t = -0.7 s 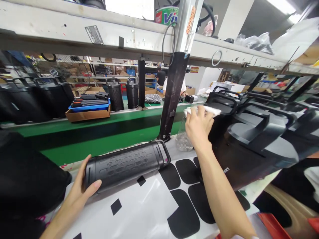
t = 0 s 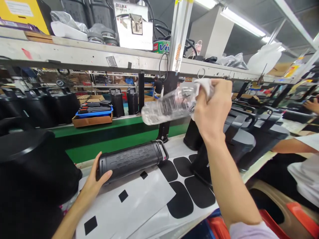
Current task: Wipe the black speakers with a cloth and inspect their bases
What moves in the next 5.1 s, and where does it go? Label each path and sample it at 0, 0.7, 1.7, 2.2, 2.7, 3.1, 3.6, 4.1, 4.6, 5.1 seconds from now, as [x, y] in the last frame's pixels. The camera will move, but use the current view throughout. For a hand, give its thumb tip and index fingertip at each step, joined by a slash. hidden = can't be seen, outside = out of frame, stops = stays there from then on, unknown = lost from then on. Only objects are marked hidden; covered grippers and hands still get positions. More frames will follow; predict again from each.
black speaker with handle: [132, 161] [131, 162] [128, 164] [130, 161] [132, 161] [130, 161] [137, 161] [144, 159] [140, 164] [144, 165]
white cloth: [203, 90] [188, 123] [156, 138] [162, 159] [169, 150] [161, 152] [165, 135] [121, 162] [146, 145] [167, 139]
clear plastic bottle: [169, 106] [160, 123] [178, 131] stops
left hand: [109, 165]/[100, 152] [109, 165]/[99, 153] [112, 164]/[101, 154] [112, 160]/[103, 151] [112, 162]/[102, 153] [112, 163]/[102, 153] [119, 180]/[102, 155] [118, 187]/[105, 158] [119, 187]/[105, 156] [120, 187]/[109, 155]
right hand: [196, 92]/[195, 89] [187, 116]/[184, 121] [163, 146]/[156, 134] [164, 166]/[158, 158] [171, 145]/[167, 151] [161, 150]/[161, 159] [165, 136]/[162, 139] [114, 175]/[108, 162] [142, 150]/[138, 147] [166, 138]/[166, 145]

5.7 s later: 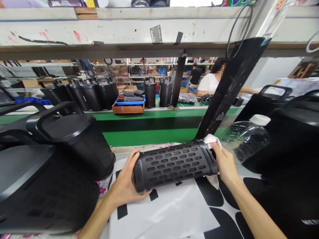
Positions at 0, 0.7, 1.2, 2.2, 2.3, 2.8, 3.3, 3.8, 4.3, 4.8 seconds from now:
black speaker with handle: [174, 165] [172, 164] [187, 161] [168, 169] [166, 169] [151, 161] [154, 163] [155, 163] [156, 164] [153, 161]
white cloth: [212, 149] [226, 149] [234, 133] [203, 110] [201, 109] [166, 128] [172, 136] [170, 140] [167, 142] [196, 124]
left hand: [146, 186]/[138, 152] [143, 179]/[141, 157] [177, 193]/[162, 132] [179, 154]/[162, 122] [178, 151]/[161, 122] [152, 126]/[146, 120] [146, 125]/[148, 118] [147, 126]/[147, 120] [147, 127]/[146, 120] [146, 125]/[142, 119]
right hand: [212, 143]/[210, 152] [227, 148]/[221, 153] [249, 135]/[227, 143] [215, 102]/[204, 112] [213, 102]/[204, 112] [174, 127]/[166, 138] [170, 126]/[173, 113] [172, 131]/[169, 118] [172, 129]/[171, 117] [203, 113]/[203, 113]

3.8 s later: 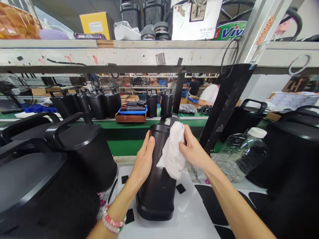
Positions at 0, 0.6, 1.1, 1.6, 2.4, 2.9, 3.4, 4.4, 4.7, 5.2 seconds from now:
black speaker with handle: [159, 174] [160, 176] [157, 172] [159, 173] [182, 171] [178, 171] [170, 168] [167, 164] stops
white cloth: [173, 151] [170, 153] [197, 136] [199, 135] [204, 131] [199, 128] [181, 158] [204, 168] [206, 178] [227, 194]
left hand: [151, 137]/[151, 130] [152, 138]/[149, 131] [151, 136]/[145, 130] [155, 141]/[145, 129] [185, 175]/[156, 135] [187, 174]/[160, 132] [175, 159]/[153, 129] [173, 158]/[156, 130] stops
right hand: [175, 142]/[171, 130] [175, 140]/[174, 129] [203, 126]/[203, 126] unknown

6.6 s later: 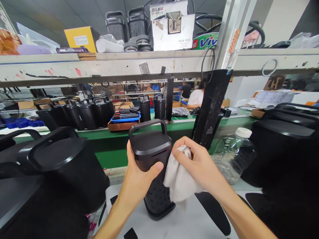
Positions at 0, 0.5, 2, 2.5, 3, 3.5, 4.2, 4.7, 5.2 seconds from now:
black speaker with handle: [155, 171] [163, 169] [184, 183] [196, 148] [170, 151] [146, 136] [133, 134] stops
white cloth: [180, 176] [190, 160] [198, 140] [221, 143] [248, 147] [158, 139] [161, 164] [161, 174] [145, 178]
left hand: [162, 160]/[134, 138] [160, 175]/[140, 148] [187, 200]/[160, 156] [134, 151]/[142, 142] [117, 136]/[126, 138] [70, 144]/[80, 122] [150, 162]/[144, 152] [155, 160]/[147, 156] [136, 152]/[145, 151]
right hand: [173, 154]/[176, 155] [185, 144]/[182, 135] [194, 134]/[199, 124] unknown

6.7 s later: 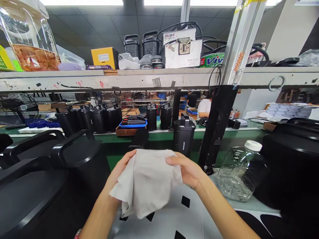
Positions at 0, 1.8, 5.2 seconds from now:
white cloth: [147, 181] [172, 165] [186, 137]
clear plastic bottle: [242, 172] [242, 172] [164, 163]
left hand: [140, 153]/[145, 156] [155, 158]/[163, 163] [166, 192]/[164, 169]

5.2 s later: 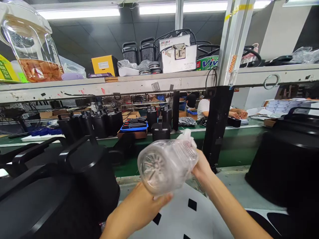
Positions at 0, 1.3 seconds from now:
white cloth: [186, 138] [208, 180]
clear plastic bottle: [167, 165] [256, 164]
left hand: [170, 194]/[167, 171] [164, 213]/[161, 191]
right hand: [186, 141]/[185, 142] [207, 165]/[205, 172]

